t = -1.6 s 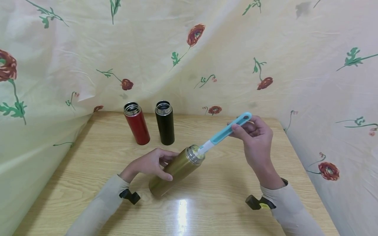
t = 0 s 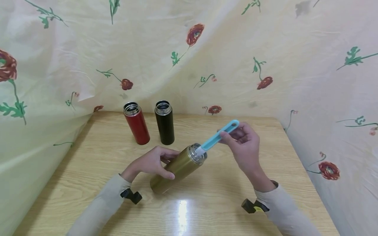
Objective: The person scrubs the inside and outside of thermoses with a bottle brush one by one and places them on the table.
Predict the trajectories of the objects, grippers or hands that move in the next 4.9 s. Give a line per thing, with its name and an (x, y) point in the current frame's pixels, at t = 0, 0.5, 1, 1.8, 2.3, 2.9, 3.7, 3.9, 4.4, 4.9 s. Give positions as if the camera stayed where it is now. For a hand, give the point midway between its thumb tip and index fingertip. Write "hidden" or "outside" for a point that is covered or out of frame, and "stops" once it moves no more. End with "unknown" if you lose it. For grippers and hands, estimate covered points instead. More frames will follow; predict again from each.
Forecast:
gold thermos: (178, 168) (179, 166) (180, 168) (178, 169) (177, 169) (177, 168) (174, 165) (173, 165) (171, 163) (169, 164)
blue-handled yellow sponge bottle brush: (200, 151) (199, 150) (199, 151) (202, 149) (206, 146) (211, 143) (215, 138) (214, 139) (216, 136) (219, 134)
left hand: (185, 164) (185, 163) (187, 163) (185, 165) (185, 166) (184, 166) (181, 164) (180, 164) stops
right hand: (230, 132) (226, 134) (227, 133) (234, 127) (239, 124) (246, 120) (253, 115) (253, 116) (256, 116) (259, 114)

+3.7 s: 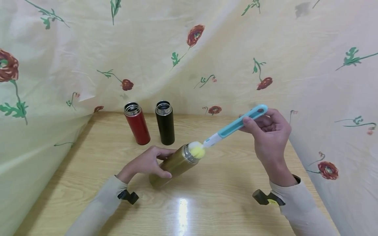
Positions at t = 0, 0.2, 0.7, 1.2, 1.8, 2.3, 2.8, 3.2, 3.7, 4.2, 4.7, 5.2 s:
gold thermos: (174, 165) (173, 165) (171, 163) (169, 164) (168, 164) (168, 163) (164, 160) (164, 157) (169, 154) (173, 154) (176, 155) (179, 155)
blue-handled yellow sponge bottle brush: (215, 138) (214, 138) (217, 136) (219, 134) (223, 134) (228, 131) (245, 120) (254, 115) (255, 113) (248, 112) (238, 117) (231, 115)
left hand: (182, 163) (180, 163) (179, 161) (178, 162) (177, 162) (177, 162) (171, 157) (170, 153) (174, 150) (179, 148) stops
right hand: (253, 116) (253, 117) (256, 116) (259, 114) (264, 112) (272, 109) (296, 98) (309, 97) (310, 96) (296, 98) (279, 104) (270, 109)

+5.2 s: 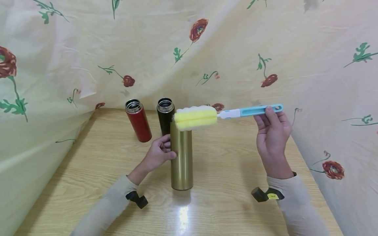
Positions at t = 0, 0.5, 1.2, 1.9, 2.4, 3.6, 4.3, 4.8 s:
gold thermos: (181, 154) (182, 154) (179, 146) (179, 147) (180, 149) (182, 152) (182, 153) (179, 150)
blue-handled yellow sponge bottle brush: (234, 113) (230, 120) (228, 143) (224, 168) (227, 155) (230, 113) (230, 128) (231, 142)
right hand: (275, 108) (267, 114) (261, 135) (258, 152) (262, 142) (267, 107) (265, 122) (266, 134)

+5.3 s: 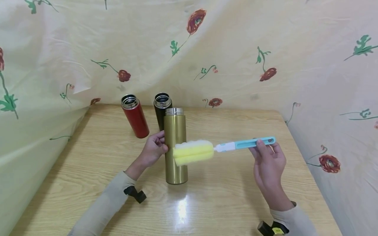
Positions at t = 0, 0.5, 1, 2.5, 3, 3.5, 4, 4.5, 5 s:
gold thermos: (175, 146) (175, 146) (177, 147) (181, 154) (183, 153) (183, 151) (184, 152) (184, 152) (184, 149)
blue-handled yellow sponge bottle brush: (230, 146) (230, 154) (231, 156) (229, 132) (228, 126) (229, 124) (230, 121) (230, 112) (232, 115)
left hand: (177, 138) (175, 138) (178, 140) (184, 144) stops
right hand: (266, 140) (267, 147) (268, 145) (265, 126) (264, 121) (265, 121) (266, 118) (269, 109) (271, 111)

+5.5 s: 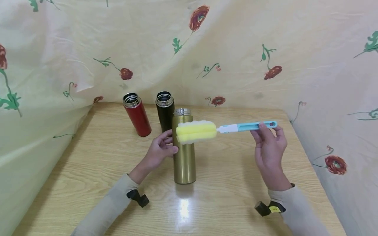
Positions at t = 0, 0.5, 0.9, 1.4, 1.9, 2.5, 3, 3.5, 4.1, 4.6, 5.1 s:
blue-handled yellow sponge bottle brush: (232, 128) (230, 150) (231, 164) (235, 156) (236, 145) (233, 131) (231, 127) (231, 128) (231, 119) (232, 121) (231, 133)
left hand: (185, 138) (181, 137) (182, 137) (186, 141) (187, 147) (188, 145) (190, 144) (189, 148) (189, 148) (188, 145) (187, 143)
right hand: (270, 123) (267, 140) (268, 152) (272, 145) (273, 135) (271, 122) (269, 120) (268, 122) (269, 115) (269, 117) (268, 127)

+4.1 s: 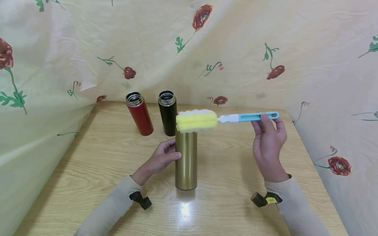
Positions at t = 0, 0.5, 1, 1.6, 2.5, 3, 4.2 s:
gold thermos: (186, 153) (186, 153) (185, 151) (183, 144) (187, 131) stops
blue-handled yellow sponge bottle brush: (233, 118) (234, 120) (233, 132) (232, 148) (236, 169) (228, 170) (231, 170)
left hand: (191, 147) (190, 144) (189, 142) (186, 139) (188, 126) stops
right hand: (271, 114) (272, 117) (270, 126) (268, 139) (275, 156) (267, 160) (272, 161)

